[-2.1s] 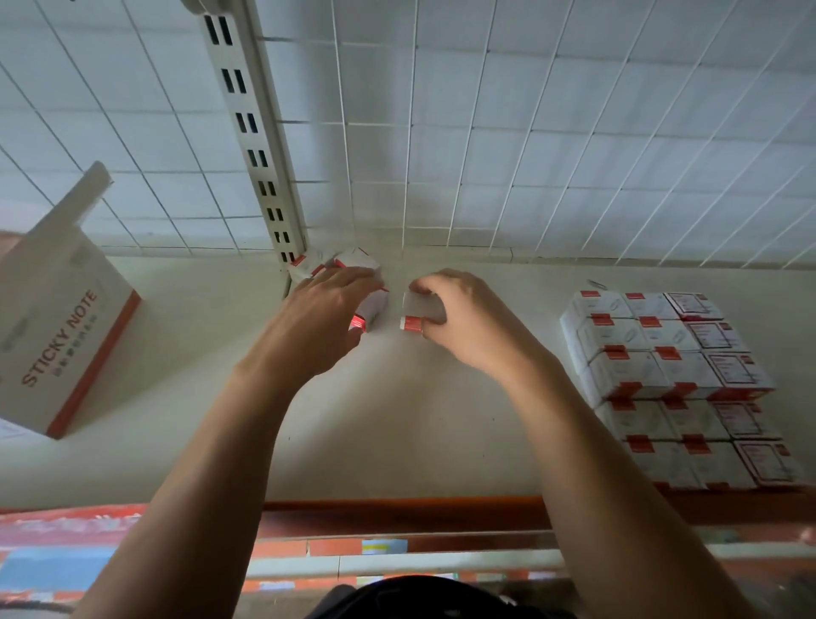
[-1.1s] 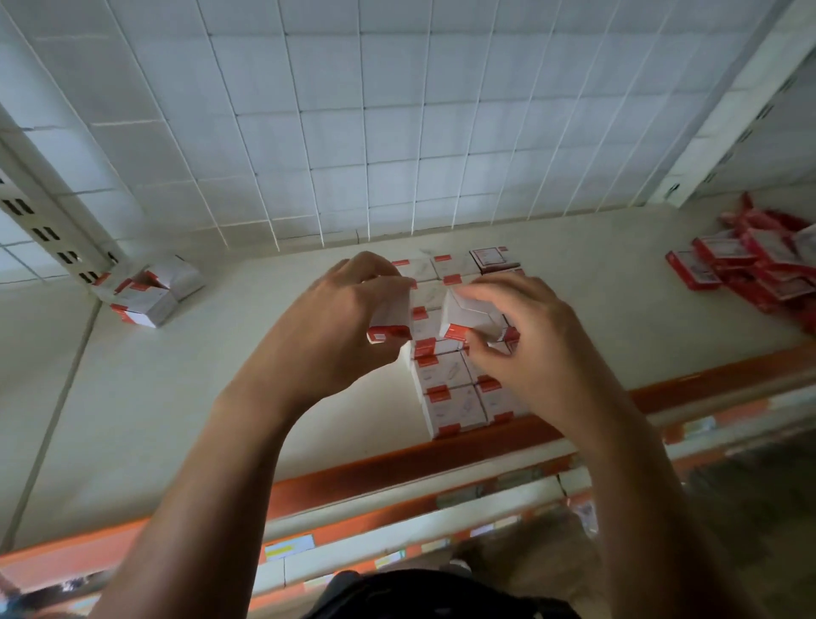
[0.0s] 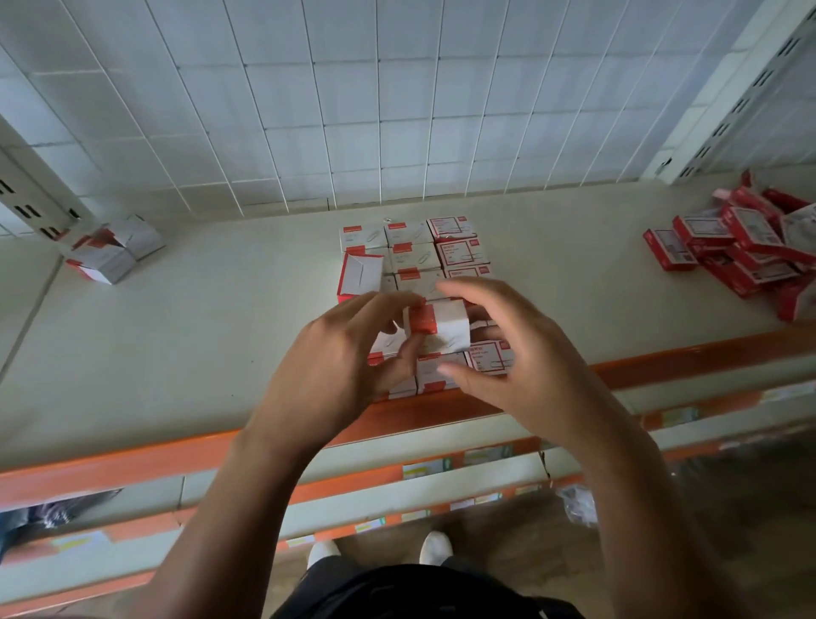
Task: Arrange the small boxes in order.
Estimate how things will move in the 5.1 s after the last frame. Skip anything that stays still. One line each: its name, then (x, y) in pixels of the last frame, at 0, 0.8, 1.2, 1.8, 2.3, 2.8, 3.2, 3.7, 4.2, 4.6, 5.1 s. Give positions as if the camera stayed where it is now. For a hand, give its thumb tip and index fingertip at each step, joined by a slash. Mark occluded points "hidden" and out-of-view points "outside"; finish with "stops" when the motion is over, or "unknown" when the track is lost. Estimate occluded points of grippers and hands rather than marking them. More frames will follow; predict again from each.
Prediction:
small red box with framed white label: (361, 277) (361, 277) (361, 277) (361, 277) (360, 279) (344, 279) (342, 293) (349, 297) (359, 312) (417, 286) (479, 301)
left hand: (428, 338)/(419, 306) (432, 368)/(432, 307) (405, 365)/(404, 321) (372, 334)/(377, 310) (340, 309)/(334, 273) (343, 310)/(326, 246) (345, 325)/(335, 260) (340, 324)/(330, 268) (344, 318)/(357, 268) (423, 324)/(410, 268) (462, 329)/(463, 275)
right hand: (441, 363)/(440, 288) (462, 353)/(454, 307) (451, 346)/(441, 307) (436, 326)/(431, 295) (373, 308)/(377, 257) (357, 306)/(355, 254) (357, 306)/(358, 261) (374, 292)/(364, 254) (377, 303)/(372, 259) (421, 303)/(438, 259) (486, 325)/(482, 285)

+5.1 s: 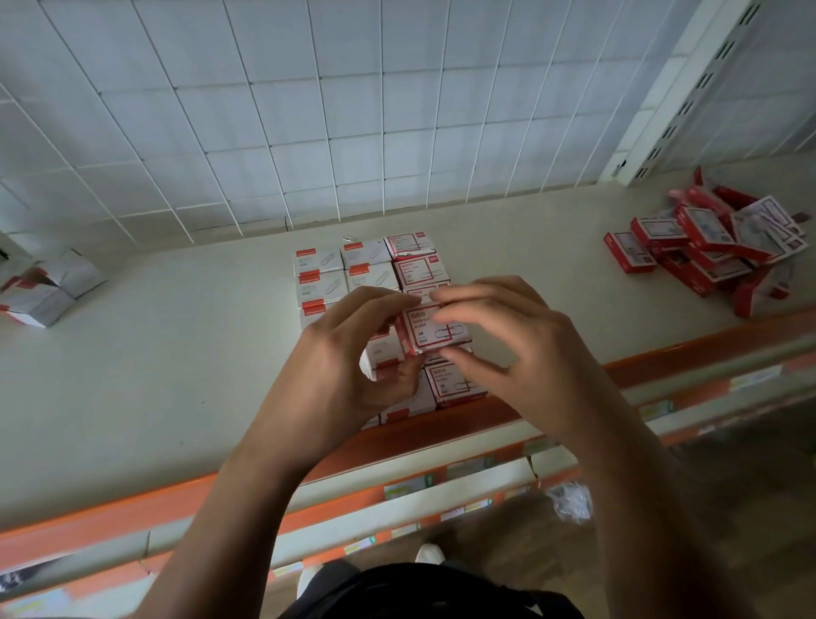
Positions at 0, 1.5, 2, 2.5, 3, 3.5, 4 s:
white paper clip box with red tab: (36, 304) (36, 304) (36, 304) (36, 304) (36, 304) (36, 304) (15, 321)
left hand: (418, 356)/(416, 299) (405, 326)/(390, 293) (393, 304)/(382, 280) (395, 302)/(384, 273) (214, 339)/(208, 307) outside (9, 344)/(26, 298)
right hand: (443, 350)/(437, 308) (430, 300)/(425, 272) (421, 279)/(417, 257) (422, 284)/(414, 255) (259, 315)/(246, 278) (20, 335)/(7, 302) (63, 295)/(58, 274)

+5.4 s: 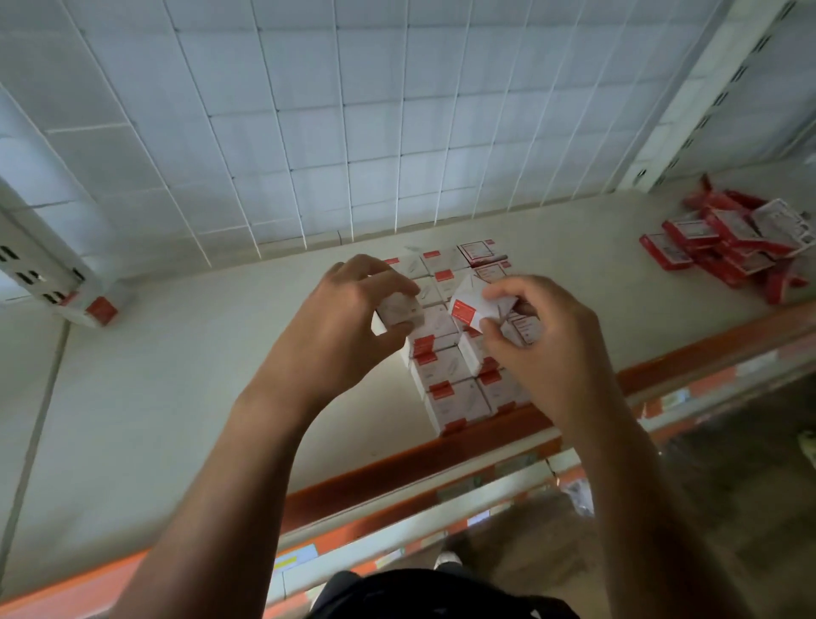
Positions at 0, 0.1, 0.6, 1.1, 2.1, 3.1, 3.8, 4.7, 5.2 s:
white paper clip box with red tab: (399, 308) (414, 307) (424, 303) (433, 300) (433, 300) (431, 302) (431, 304) (534, 385) (529, 384)
white paper clip box with red tab: (476, 304) (487, 304) (483, 320) (471, 345) (451, 358) stops
left hand: (410, 325)/(415, 288) (428, 323)/(432, 287) (456, 345)/(464, 298) (461, 353)/(458, 330) (449, 394)/(427, 344) (442, 324)/(411, 272) (440, 336)/(416, 268) (516, 413)/(484, 357) (499, 409)/(493, 381)
right hand: (481, 324)/(488, 292) (494, 324)/(501, 293) (502, 335)/(496, 304) (492, 375)/(477, 310) (474, 376)/(462, 343) (464, 312)/(455, 288) (445, 315)/(440, 289) (542, 408)/(524, 368) (538, 390)/(516, 367)

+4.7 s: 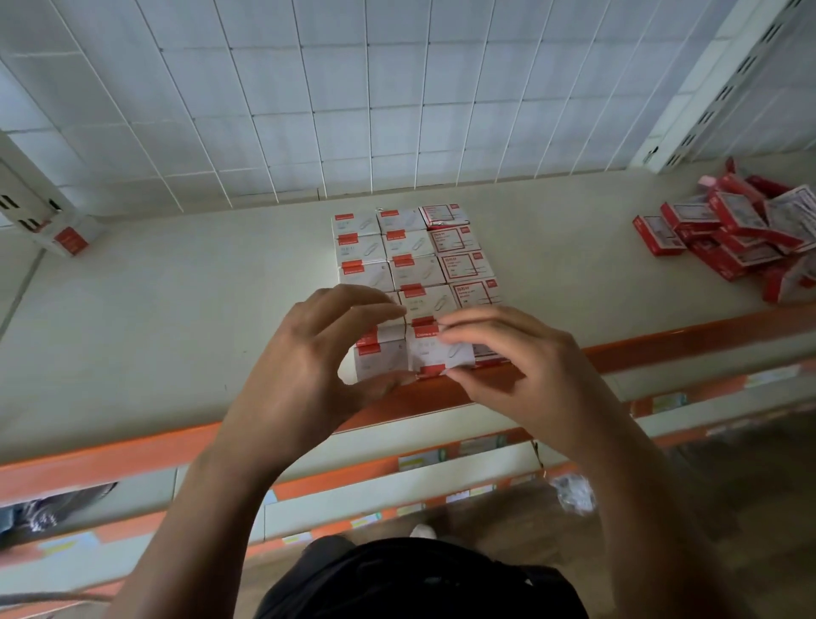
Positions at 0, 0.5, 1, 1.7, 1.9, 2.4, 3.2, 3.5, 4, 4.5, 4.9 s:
white paper clip box with red tab: (69, 235) (69, 235) (69, 235) (69, 235) (66, 242) (95, 247) (315, 282) (380, 303) (390, 330) (383, 354) (382, 355)
left hand: (412, 370)/(395, 312) (414, 370)/(413, 341) (418, 353)/(408, 328) (9, 329)/(5, 305) outside outside (265, 344)/(262, 279) (371, 345)/(361, 288) (371, 357)/(368, 298) (330, 372)/(334, 324) (360, 376)/(363, 337)
right hand: (451, 372)/(441, 330) (457, 355)/(442, 331) (443, 338)/(444, 311) (50, 277)/(47, 258) (38, 261)/(39, 242) (52, 261)/(52, 237) (283, 312)/(317, 255) (369, 334)/(396, 272) (402, 347)/(402, 305) (388, 376)/(389, 334) (401, 367)/(402, 327)

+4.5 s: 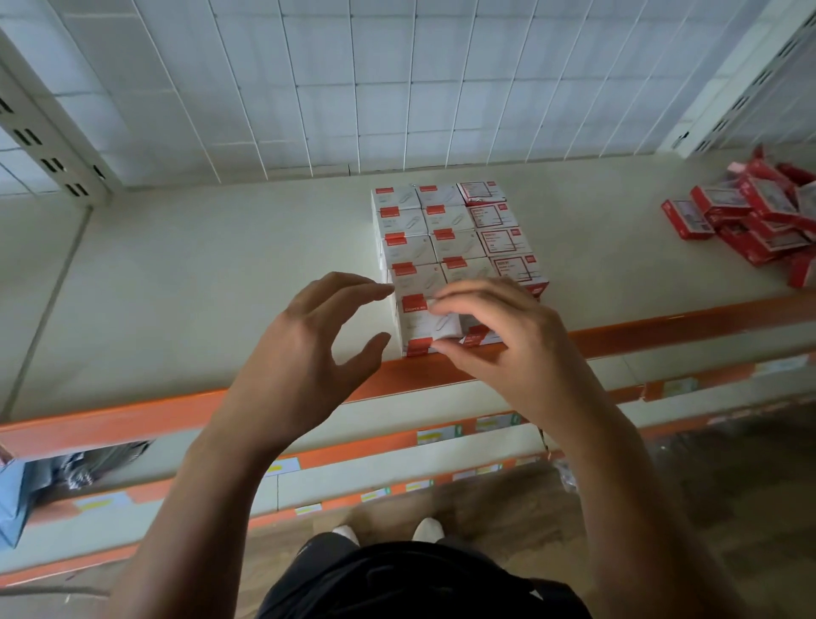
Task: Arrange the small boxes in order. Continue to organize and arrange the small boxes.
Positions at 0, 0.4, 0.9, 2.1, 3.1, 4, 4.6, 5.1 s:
flat red and white staple box: (768, 198) (768, 198) (768, 198) (768, 198) (768, 198) (772, 200) (650, 240) (612, 286)
flat red and white staple box: hidden hidden hidden hidden outside outside (734, 214) (663, 261)
left hand: (385, 334)/(388, 289) (411, 339)/(412, 303) (438, 342)/(427, 297) (473, 263)/(459, 244) (776, 270)/(758, 247) (806, 220)/(778, 172) (694, 257)/(646, 211) (655, 298)/(609, 248)
right hand: (436, 341)/(437, 302) (448, 333)/(446, 297) (477, 328)/(461, 286) (499, 247)/(486, 223) outside outside (718, 242)/(711, 197) (652, 283)/(637, 243)

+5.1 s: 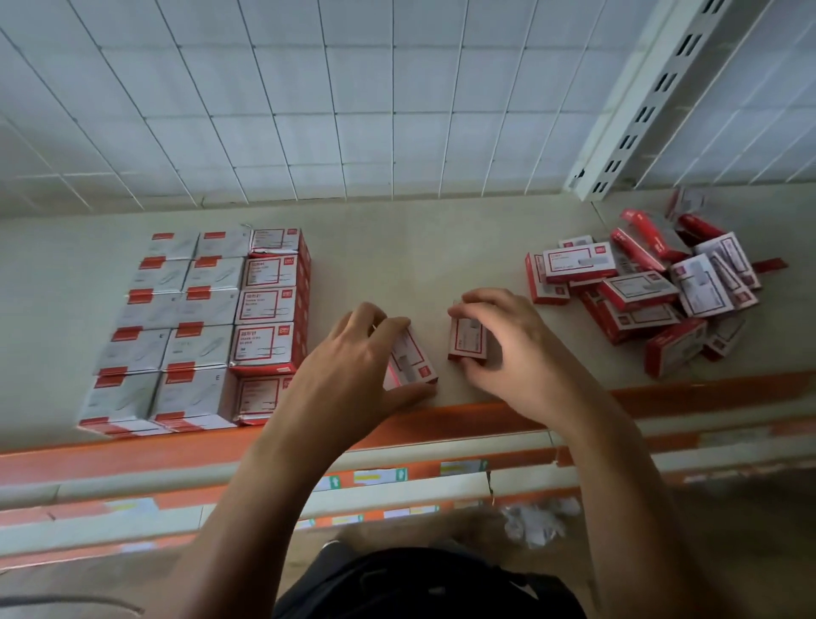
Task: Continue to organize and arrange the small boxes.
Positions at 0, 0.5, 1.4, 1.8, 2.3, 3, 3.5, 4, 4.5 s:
flat red and white staple box: (408, 361) (403, 367) (402, 395) hidden hidden (415, 390) (423, 390) (429, 389) (435, 389)
flat red and white staple box: (468, 336) (476, 331) (476, 331) (476, 331) (495, 334) (471, 376) (481, 388) (516, 387) (516, 387)
left hand: (434, 385)/(409, 315) (406, 363)/(403, 332) (405, 379)/(399, 360) (477, 352)/(461, 328) (484, 349)/(486, 304) (425, 368)/(426, 358) (434, 373)/(440, 356) (524, 336)/(520, 317) (600, 284)/(595, 232)
right hand: (462, 359)/(451, 309) (449, 364)/(440, 328) (445, 374)/(426, 353) (524, 346)/(511, 319) (527, 341)/(513, 310) (482, 386)/(459, 366) (490, 391)/(465, 371) (582, 326)/(569, 296) (684, 306)/(666, 274)

